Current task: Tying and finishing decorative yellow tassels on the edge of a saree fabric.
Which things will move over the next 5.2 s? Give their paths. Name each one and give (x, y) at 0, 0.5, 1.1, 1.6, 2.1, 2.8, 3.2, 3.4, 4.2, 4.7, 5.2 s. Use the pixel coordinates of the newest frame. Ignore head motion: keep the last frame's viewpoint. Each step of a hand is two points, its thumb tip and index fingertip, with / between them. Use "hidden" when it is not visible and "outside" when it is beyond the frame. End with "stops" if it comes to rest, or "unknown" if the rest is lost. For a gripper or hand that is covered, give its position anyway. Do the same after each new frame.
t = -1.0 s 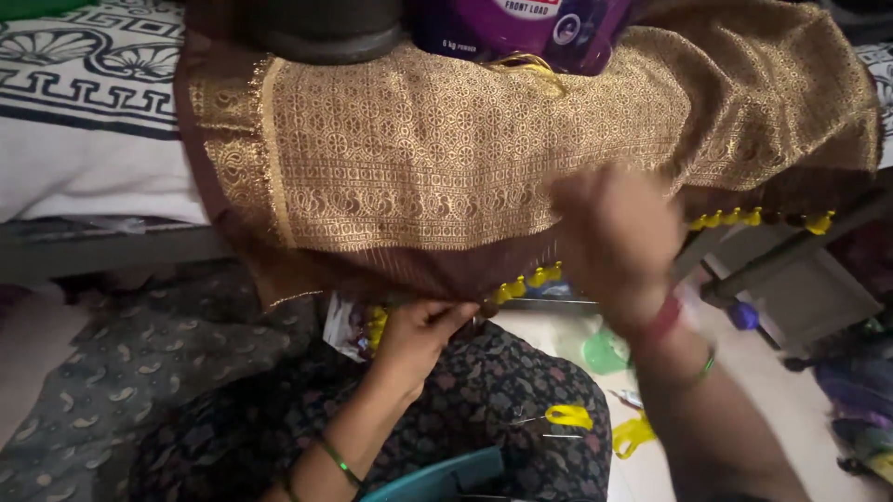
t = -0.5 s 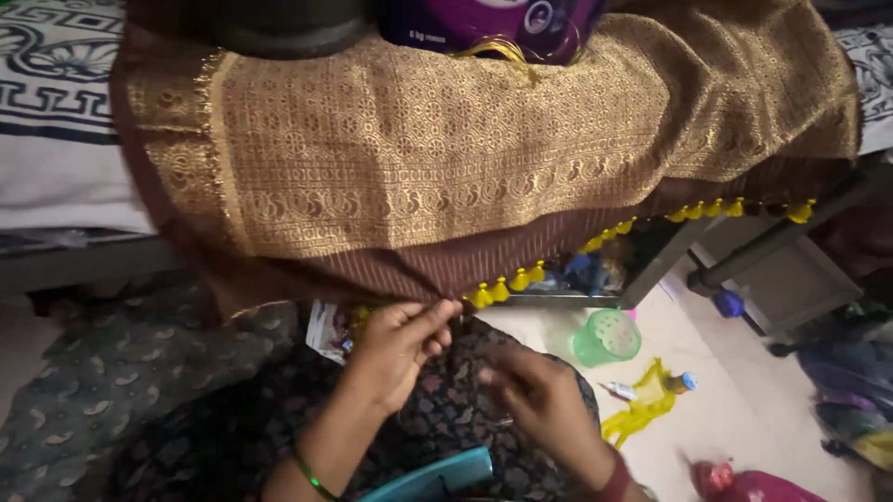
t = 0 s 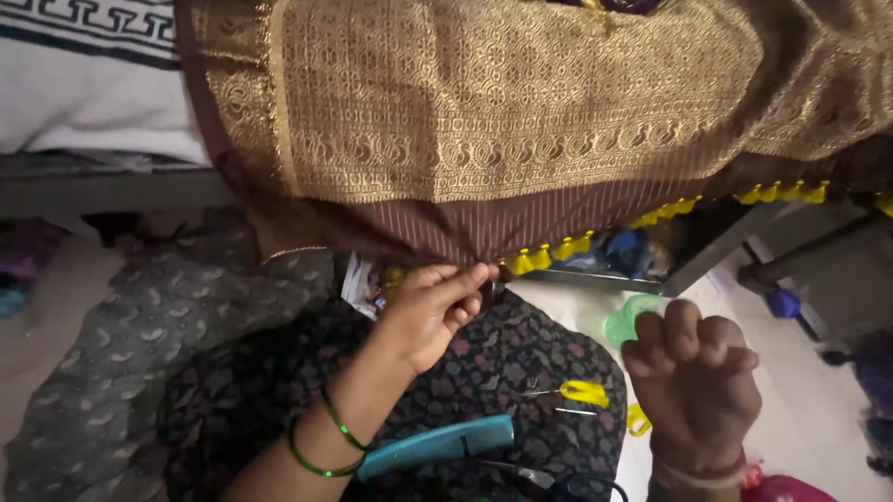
brown and gold saree with yellow tassels: (495, 105) (501, 108) (496, 109) (500, 109) (517, 107) (532, 117) (532, 118) (541, 113) (530, 113) (527, 113) (518, 109)
left hand: (476, 271)/(489, 280) (484, 282)/(494, 293) (481, 271)/(495, 279) (497, 295)/(490, 304) (476, 282)/(480, 273) (479, 289)/(484, 284) (479, 296)/(470, 288) (461, 294)/(461, 282) (469, 291)/(464, 286) (475, 279)/(472, 274) (473, 294)/(466, 287)
right hand: (715, 358)/(700, 370) (499, 355)/(483, 295) (556, 374)/(558, 319) (531, 288)/(525, 277) (463, 269)/(457, 253) (519, 292)/(513, 276) (494, 298)/(474, 294) (461, 254)/(461, 247) (503, 295)/(475, 283) (491, 268)/(492, 262) (491, 272)/(481, 273)

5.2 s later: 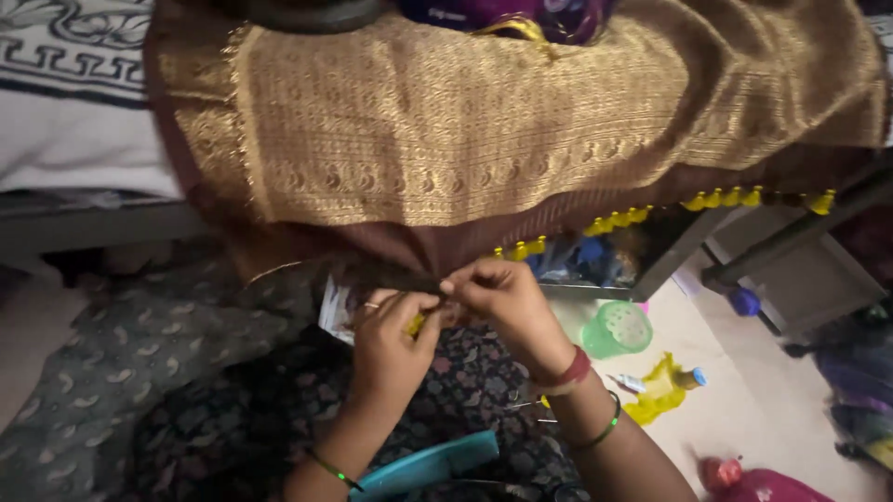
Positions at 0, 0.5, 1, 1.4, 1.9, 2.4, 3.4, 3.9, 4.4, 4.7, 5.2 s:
brown and gold saree with yellow tassels: (467, 128) (457, 135) (456, 127) (448, 131) (450, 129) (453, 132) (446, 140) (443, 144) (456, 136) (450, 132) (445, 131)
left hand: (440, 309)/(432, 302) (434, 301)/(424, 294) (449, 304)/(441, 300) (446, 306)/(442, 299) (424, 302)/(422, 289) (441, 306)/(440, 306) (438, 324)/(438, 315) (434, 313)/(453, 286) (427, 293)/(421, 295) (423, 291)/(418, 295) (442, 300)/(436, 292)
right hand: (456, 286)/(447, 287) (453, 290)/(450, 292) (456, 292)/(459, 287) (466, 305)/(453, 288) (454, 306)/(440, 282) (464, 311)/(460, 297) (463, 271)/(460, 268) (465, 309)/(465, 293) (481, 310)/(456, 292) (490, 303)/(468, 284) (473, 296)/(458, 273)

